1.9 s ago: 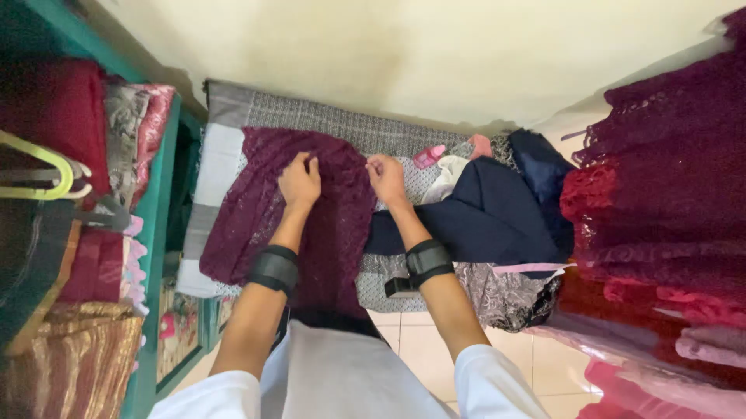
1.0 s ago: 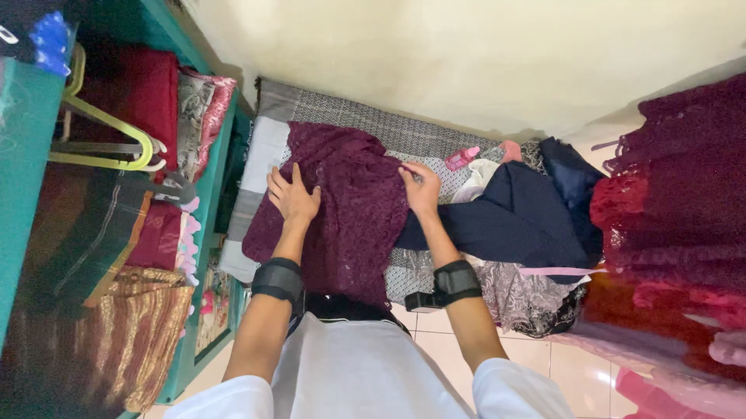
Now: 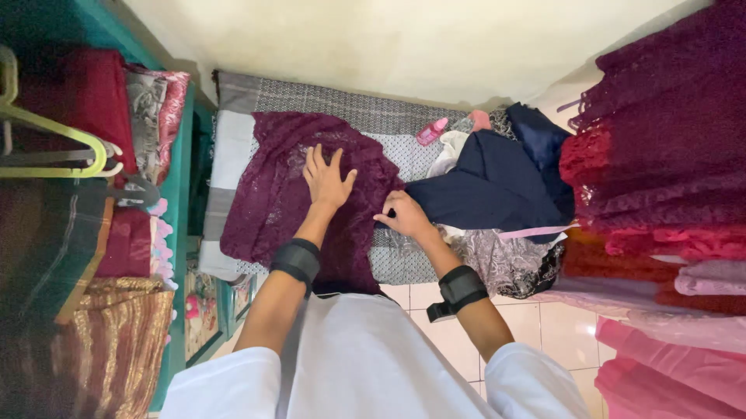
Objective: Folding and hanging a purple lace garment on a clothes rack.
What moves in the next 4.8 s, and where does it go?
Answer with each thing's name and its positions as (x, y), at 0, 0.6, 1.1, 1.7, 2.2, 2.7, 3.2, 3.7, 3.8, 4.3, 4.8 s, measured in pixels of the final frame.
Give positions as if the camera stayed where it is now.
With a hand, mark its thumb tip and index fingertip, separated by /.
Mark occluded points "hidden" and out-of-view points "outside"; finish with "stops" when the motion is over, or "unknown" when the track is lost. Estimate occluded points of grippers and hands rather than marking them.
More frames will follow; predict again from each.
purple lace blouse: (317, 200) (322, 199) (338, 196) (329, 178) (325, 165) (325, 155) (320, 166) (323, 181) (323, 181) (316, 186) (310, 202)
left hand: (354, 173)/(339, 150) (380, 156)/(373, 151) (334, 133)/(328, 123) (276, 117)/(262, 103) (265, 87)/(257, 84) (256, 72)/(248, 69) (271, 140)/(263, 140) (270, 204)/(261, 198) (272, 209)/(262, 204) (263, 250)/(243, 234) (268, 281)/(247, 264)
right hand: (377, 218)/(387, 213) (406, 186)/(412, 183) (442, 166)/(450, 160) (345, 112)/(347, 91) (345, 94)/(344, 84) (353, 86)/(350, 76) (333, 123)/(327, 107) (326, 113)/(325, 108) (326, 109)/(325, 104) (337, 168)/(337, 156) (321, 286)/(334, 275)

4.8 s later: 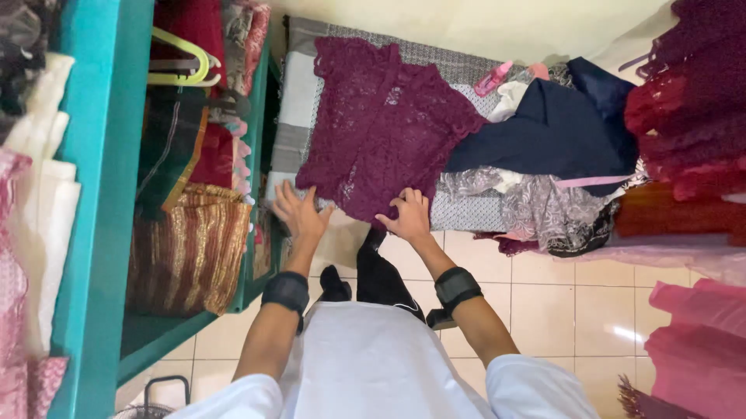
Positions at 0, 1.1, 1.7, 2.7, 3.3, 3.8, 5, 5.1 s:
purple lace blouse: (379, 130) (380, 164) (382, 162) (378, 166) (377, 161) (381, 158) (400, 131) (402, 127)
left hand: (333, 204)/(315, 187) (323, 252)/(313, 240) (314, 227)/(302, 220) (307, 230)/(297, 219) (323, 221)/(312, 221) (333, 212)/(326, 206) (393, 61)/(392, 50) (395, 49)/(392, 39)
right hand: (381, 214)/(394, 205) (380, 254)/(390, 245) (368, 244)/(370, 228) (407, 245)/(413, 243) (383, 227)/(393, 224) (406, 216)/(412, 215) (442, 67)/(447, 62) (448, 57)/(454, 51)

